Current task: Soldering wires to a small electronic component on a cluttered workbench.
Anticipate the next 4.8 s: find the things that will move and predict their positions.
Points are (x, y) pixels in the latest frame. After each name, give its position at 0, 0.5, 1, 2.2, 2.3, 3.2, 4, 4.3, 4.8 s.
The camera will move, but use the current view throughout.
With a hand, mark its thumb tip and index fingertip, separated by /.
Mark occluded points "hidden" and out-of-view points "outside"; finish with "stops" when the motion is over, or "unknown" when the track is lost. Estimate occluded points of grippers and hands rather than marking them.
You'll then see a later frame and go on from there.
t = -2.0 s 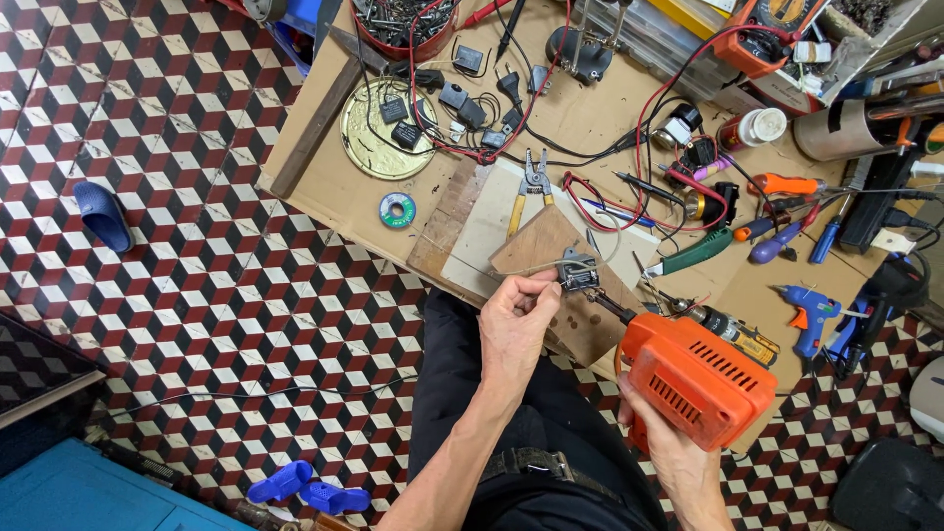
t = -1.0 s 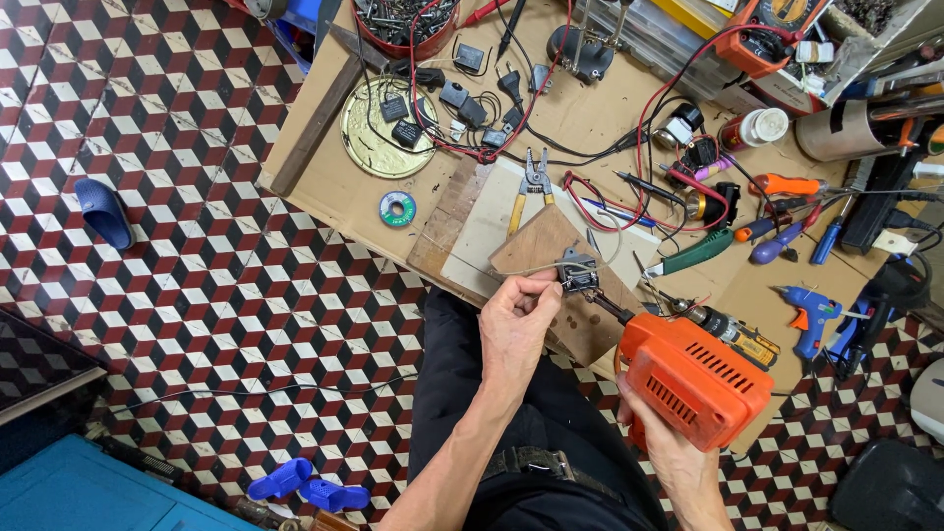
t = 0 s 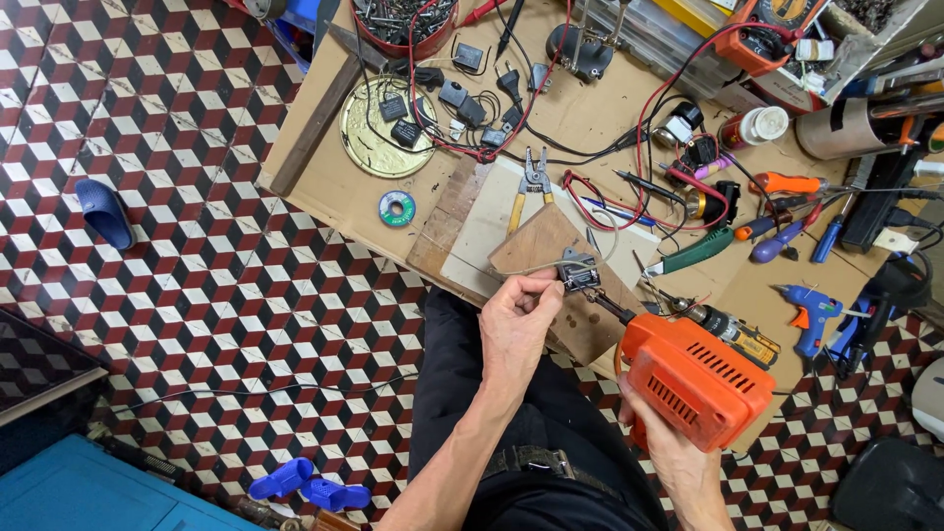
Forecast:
orange soldering gun: (690, 379) (688, 379) (689, 379) (711, 390) (710, 390) (683, 377) stops

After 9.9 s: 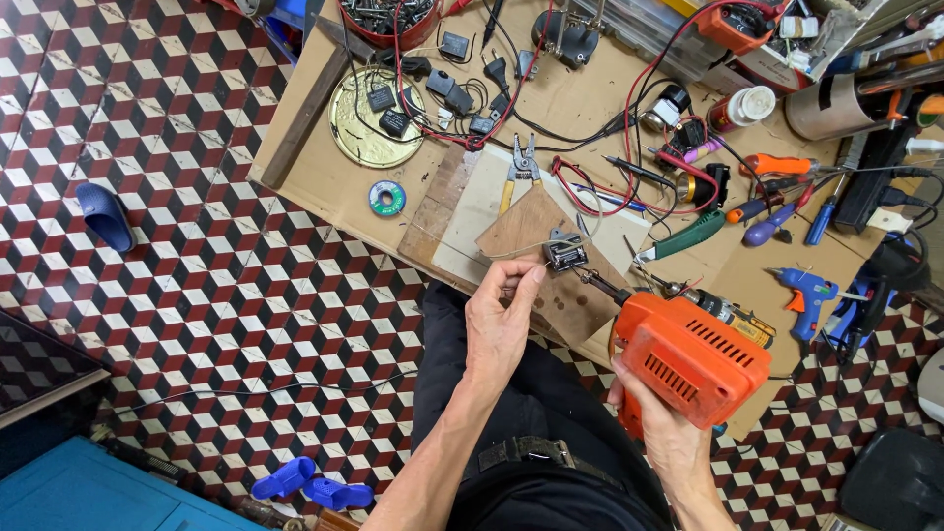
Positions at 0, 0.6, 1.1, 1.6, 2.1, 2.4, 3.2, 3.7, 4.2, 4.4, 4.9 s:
left hand: (539, 274)/(537, 268) (546, 275)/(543, 271) (545, 277)/(542, 272) (546, 276)/(544, 271) (545, 277)/(543, 272) (546, 276)/(544, 272) (543, 275)/(541, 272) (535, 273)/(531, 256) (557, 286)/(543, 243) stops

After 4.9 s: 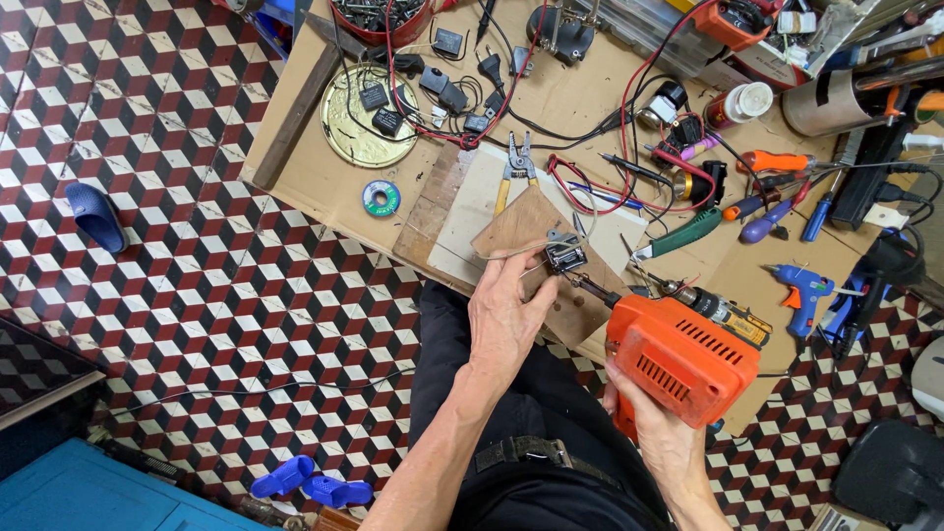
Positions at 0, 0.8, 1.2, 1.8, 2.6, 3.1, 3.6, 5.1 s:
orange soldering gun: (680, 357) (685, 355) (680, 354) (680, 352) (681, 352) (688, 352) (730, 376) (876, 445)
small black component with wires: (565, 255) (564, 256) (565, 256) (564, 255) (565, 257) (566, 257) (572, 255) (760, 135)
left hand: (554, 285)/(543, 240) (556, 283)/(543, 243) (554, 284)/(542, 242) (554, 283)/(544, 240) (555, 285)/(543, 245) (557, 285)/(545, 244) (569, 284)/(552, 248) (721, 155)/(720, 115)
right hand: (616, 368)/(616, 365) (618, 366)/(623, 351) (615, 366)/(620, 350) (616, 364)/(619, 352) (618, 365)/(619, 351) (625, 365)/(626, 350) (652, 374)/(655, 350) (725, 378)/(813, 334)

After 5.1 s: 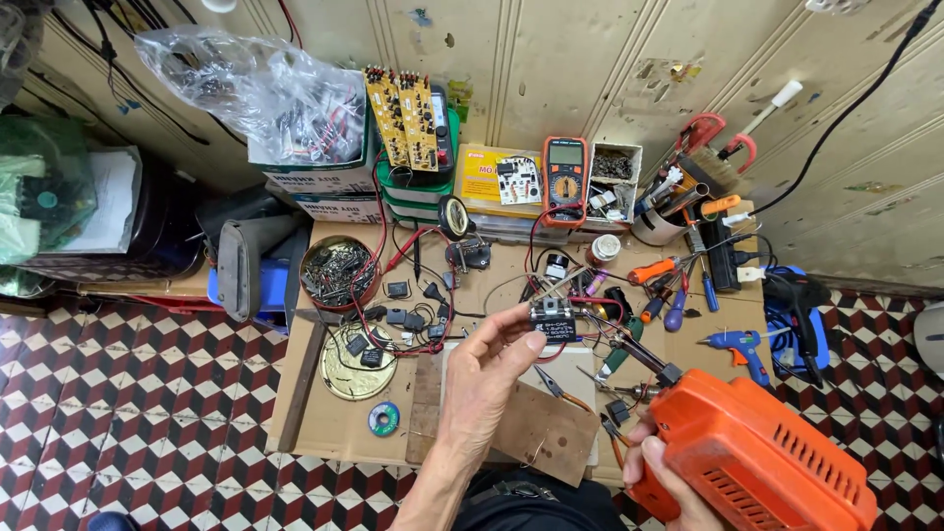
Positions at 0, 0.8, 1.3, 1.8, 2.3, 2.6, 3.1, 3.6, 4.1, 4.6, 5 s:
orange soldering gun: (749, 448) (742, 453) (737, 371) (741, 388) (708, 424) (704, 429) (702, 430) (707, 432) (707, 431) (713, 434) (740, 414)
small black component with wires: (553, 319) (540, 307) (583, 334) (612, 339) (613, 337) (606, 344) (606, 343) (607, 341) (608, 340) (613, 342) (615, 351)
left hand: (536, 338)/(538, 310) (556, 341)/(526, 300) (573, 365)/(561, 308) (585, 354)/(595, 318) (558, 328)/(589, 323) (565, 326)/(583, 330) (567, 328)/(583, 327) (564, 330)/(585, 325) (571, 333)/(586, 324) (580, 332)/(594, 319) (590, 374)/(584, 309)
right hand: (645, 444)/(682, 390) (638, 445)/(698, 391) (649, 363)/(651, 330) (635, 364)/(661, 322) (613, 368)/(650, 335) (605, 372)/(635, 336) (605, 372)/(638, 340) (610, 374)/(646, 343) (610, 376)/(647, 345) (617, 384)/(657, 355) (638, 377)/(677, 336)

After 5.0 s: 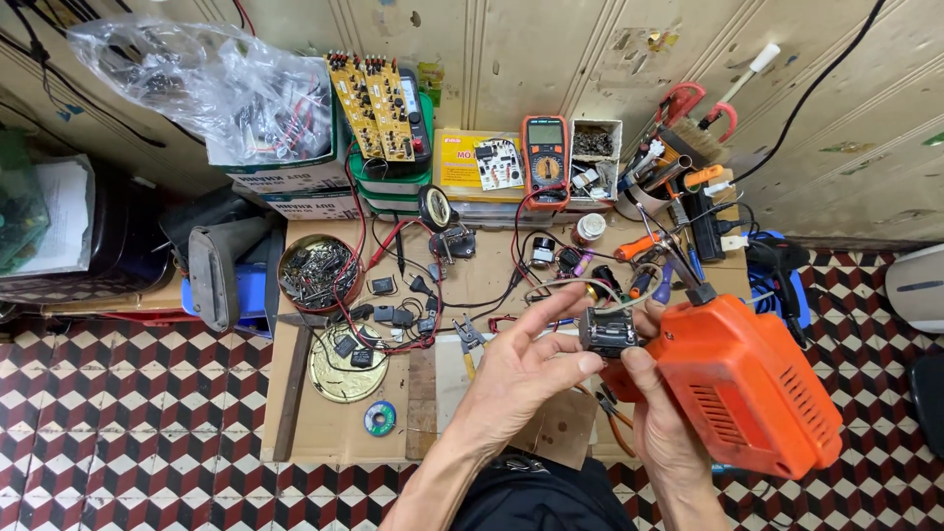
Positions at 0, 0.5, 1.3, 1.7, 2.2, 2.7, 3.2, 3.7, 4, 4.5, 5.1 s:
orange soldering gun: (737, 383) (738, 434) (708, 435) (713, 434) (715, 434) (732, 369) (646, 145) (629, 145) (634, 150) (765, 317) (727, 391)
small black component with wires: (608, 330) (552, 301) (547, 297) (549, 298) (551, 294) (521, 283) (490, 278) (493, 273) (488, 270) (529, 242) (551, 279)
left hand: (583, 361)/(573, 290) (567, 328)/(544, 282) (561, 326)/(533, 279) (562, 326)/(535, 278) (566, 321)/(538, 273) (539, 306)/(513, 276) (501, 300)/(473, 273) (503, 291)/(477, 268) (500, 289)/(473, 263) (540, 269)/(513, 231) (572, 301)/(537, 260)
right hand: (632, 355)/(669, 308) (640, 406)/(662, 364) (617, 427)/(653, 389) (616, 424)/(654, 385) (618, 422)/(653, 383) (642, 356)/(663, 324) (608, 159)/(613, 164) (594, 160)/(598, 168) (598, 163)/(602, 174) (671, 318)/(677, 289) (626, 391)/(639, 354)

